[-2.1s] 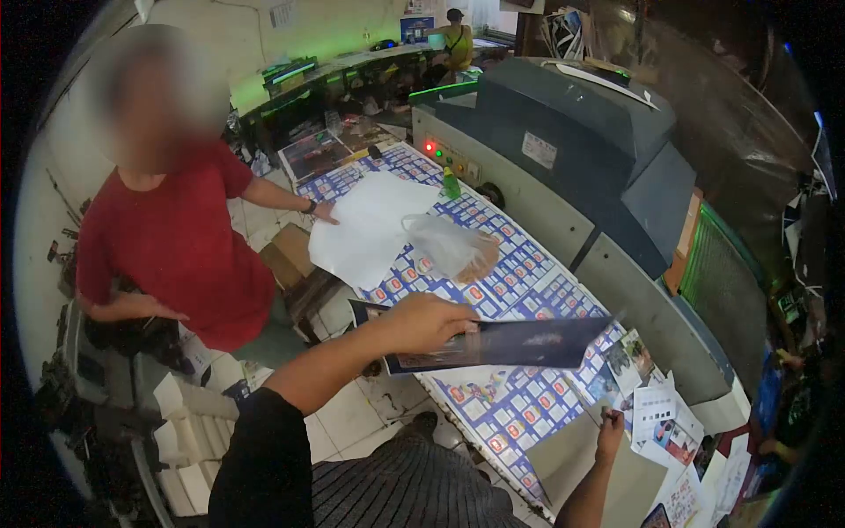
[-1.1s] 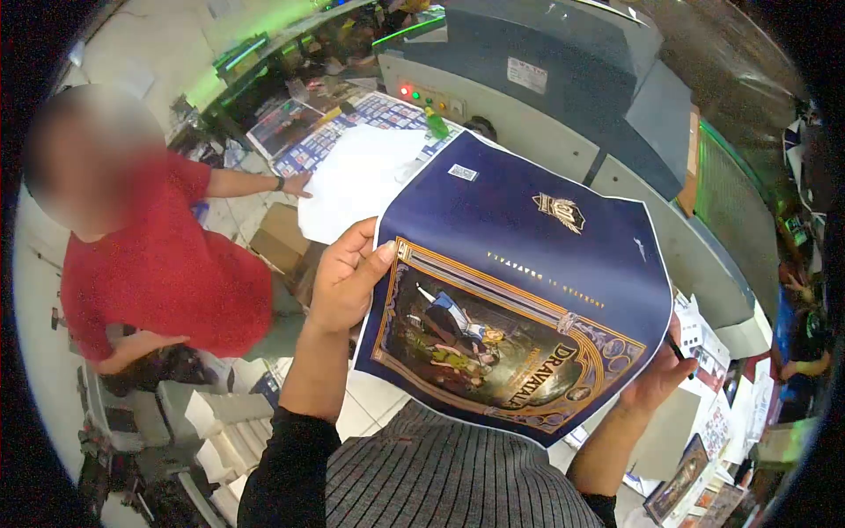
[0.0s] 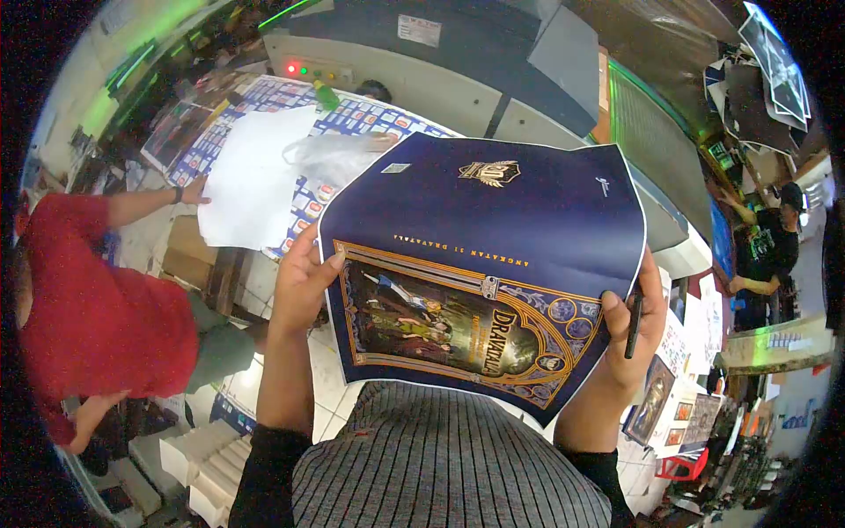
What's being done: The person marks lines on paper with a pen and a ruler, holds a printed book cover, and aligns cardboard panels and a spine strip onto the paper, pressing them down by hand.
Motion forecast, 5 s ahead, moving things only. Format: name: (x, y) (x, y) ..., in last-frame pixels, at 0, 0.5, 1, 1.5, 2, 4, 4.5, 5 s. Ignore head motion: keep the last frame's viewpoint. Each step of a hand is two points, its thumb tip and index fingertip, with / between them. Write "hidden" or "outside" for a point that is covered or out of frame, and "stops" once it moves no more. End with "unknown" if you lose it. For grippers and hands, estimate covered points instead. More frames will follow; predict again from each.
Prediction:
navy printed book cover sheet with white back: (482, 264) (477, 259) (486, 257) (488, 258) (602, 177) (545, 222) (488, 237) (445, 248)
black pen: (632, 326) (642, 321) (656, 316) (657, 313) (771, 378) (620, 297) (622, 338) (621, 364)
grey-brown cardboard panel: (632, 397) (632, 397) (632, 397) (632, 397) (632, 397) (632, 397) (597, 345) (587, 330)
left hand: (343, 250)/(336, 212) (333, 266)/(320, 216) (343, 280)/(321, 216) (350, 282)/(334, 213) (452, 114)/outside (481, 187)/(473, 176) unknown
right hand: (606, 293)/(630, 232) (617, 294)/(638, 234) (633, 290)/(655, 239) (636, 285)/(655, 240) (790, 320)/(812, 295) (616, 270)/(615, 275) unknown

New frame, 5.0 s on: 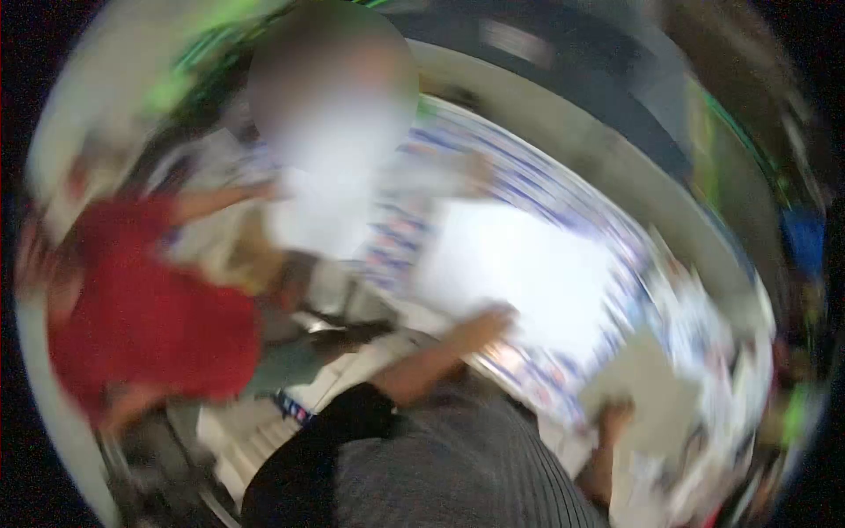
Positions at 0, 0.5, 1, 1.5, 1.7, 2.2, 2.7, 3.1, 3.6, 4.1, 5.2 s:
navy printed book cover sheet with white back: (515, 277) (497, 277) stops
black pen: (657, 427) (651, 442) (647, 422) (643, 417) (643, 419) (661, 432) (670, 450) (679, 469) (671, 435) (661, 403) (630, 338)
narrow cardboard spine strip: hidden (625, 334) (625, 334) (625, 334) (625, 334) (625, 334) (675, 349) (617, 385) (584, 392) (517, 294) (500, 258)
grey-brown cardboard panel: (634, 389) (646, 390) (646, 378) (637, 379) (640, 381) (662, 402) (693, 440) (676, 411) (652, 386) (629, 377) (584, 310)
grey-brown cardboard panel: hidden hidden hidden hidden hidden (616, 438) (678, 453) (662, 413) (641, 393) (622, 384) (623, 378)
left hand: (493, 343)/(509, 325) (561, 375)/(570, 354) (593, 388)/(602, 361) (598, 394)/(599, 370) (598, 394)/(596, 371) (605, 392)/(608, 369) (664, 350)/(666, 348) (624, 378)/(616, 393) (612, 364)/(608, 377) (522, 278)/(524, 282) (503, 299)/(505, 269)
right hand: (609, 400)/(625, 393) (645, 424)/(656, 429) (632, 400)/(649, 408) (634, 395)/(640, 406) (632, 397)/(649, 414) (651, 418)/(653, 419) (681, 483)/(683, 480) (682, 453)/(686, 448) (664, 419)/(665, 418) (650, 388)/(658, 387) (622, 334)/(628, 324)

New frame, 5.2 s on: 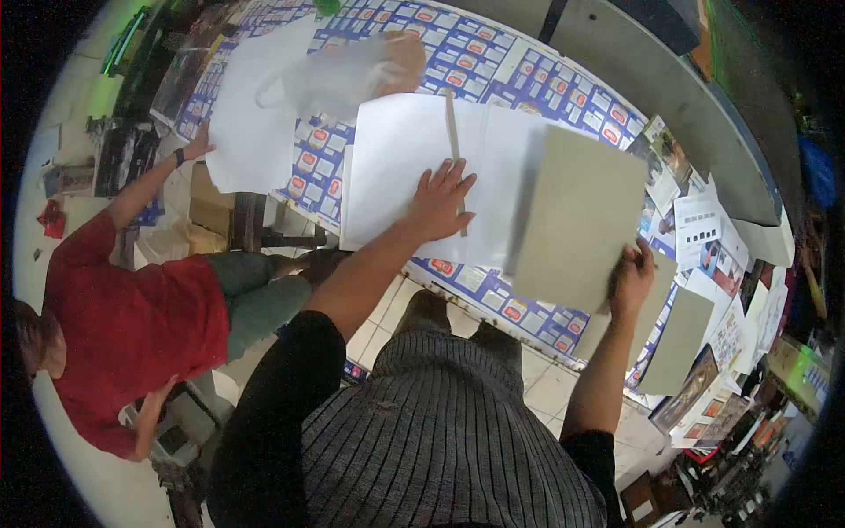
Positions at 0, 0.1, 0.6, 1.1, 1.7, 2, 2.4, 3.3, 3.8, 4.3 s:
black pen: (639, 256) (617, 233) (695, 293) (773, 383) hidden hidden hidden hidden hidden hidden
narrow cardboard spine strip: (457, 161) (454, 163) (444, 164) (450, 162) (456, 163) (460, 164) (457, 167) (485, 174) (496, 182) (498, 184)
grey-brown cardboard panel: (578, 218) (558, 202) (523, 190) (523, 190) (523, 190) (523, 190) (524, 185) (569, 194) stops
right hand: (628, 250)/(636, 237) (607, 231)/(612, 219) (642, 311)/(658, 288) (750, 356)/(758, 355) (727, 477)/(744, 482) (735, 477)/(752, 493) (521, 219)/(543, 189) (473, 106)/(478, 88) (492, 117)/(496, 100) (486, 124)/(493, 109)

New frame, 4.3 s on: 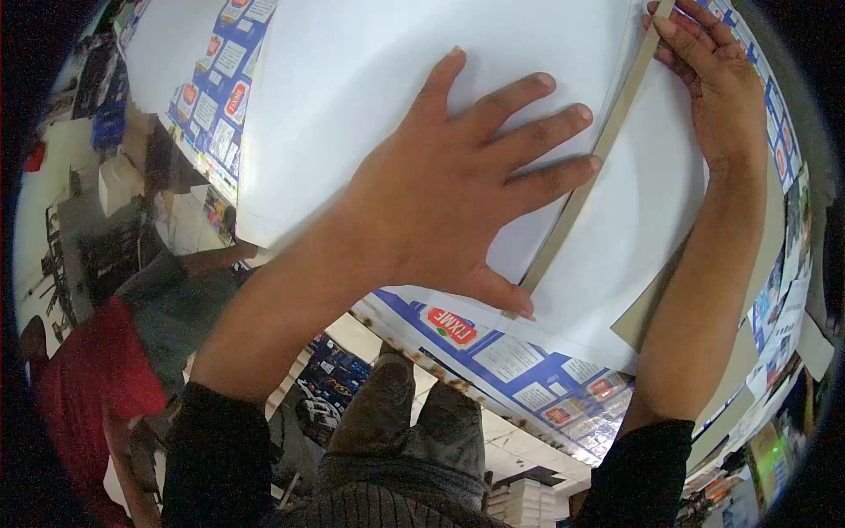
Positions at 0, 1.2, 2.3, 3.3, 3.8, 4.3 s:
narrow cardboard spine strip: (598, 156) (607, 132) (601, 141) (573, 175) (594, 157) (605, 129)
right hand: (667, 18)/(677, 0) (653, 23)/outside (634, 54)/(665, 22) (625, 61)/(662, 30) (627, 60)/(663, 27) (623, 54)/(649, 7)

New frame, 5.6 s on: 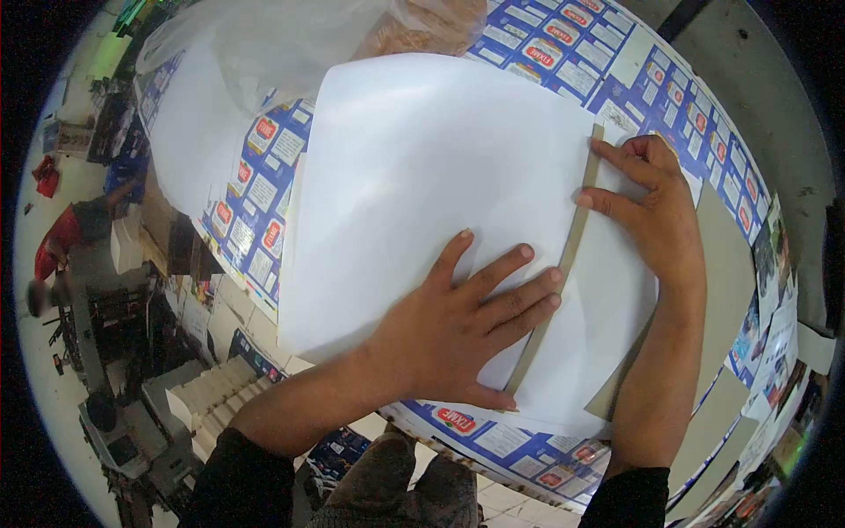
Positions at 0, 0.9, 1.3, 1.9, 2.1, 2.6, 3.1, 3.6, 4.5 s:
narrow cardboard spine strip: (568, 257) (572, 260) (568, 278) (566, 288) (563, 289) (561, 291) hidden hidden (564, 289)
grey-brown cardboard panel: (706, 297) (706, 297) (701, 344) (701, 362) (693, 354) (649, 329) (646, 330) (645, 331) (809, 278)
left hand: (511, 404)/(546, 299) (515, 407)/(551, 295) (514, 409)/(555, 289) (513, 409)/(559, 292) stops
right hand: (584, 197)/(601, 141) (814, 199)/(805, 150) (683, 365)/(736, 348) (671, 379)/(729, 359) (664, 377)/(719, 362) (625, 358)/(700, 333) (623, 352)/(703, 330) (625, 354)/(703, 330) (793, 397)/(803, 374)

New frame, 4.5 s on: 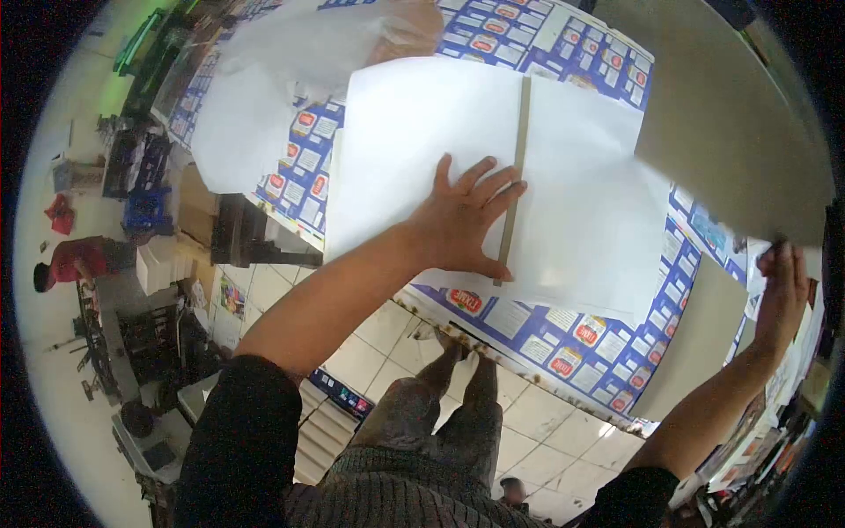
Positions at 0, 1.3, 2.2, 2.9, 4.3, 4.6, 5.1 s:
grey-brown cardboard panel: (726, 132) (588, 200) (600, 207) (593, 201) (616, 212) stops
right hand: (776, 258)/(779, 235) (651, 213)/(664, 197) (648, 225)/(661, 202) (650, 224)/(661, 202) (652, 229)/(669, 204) stops

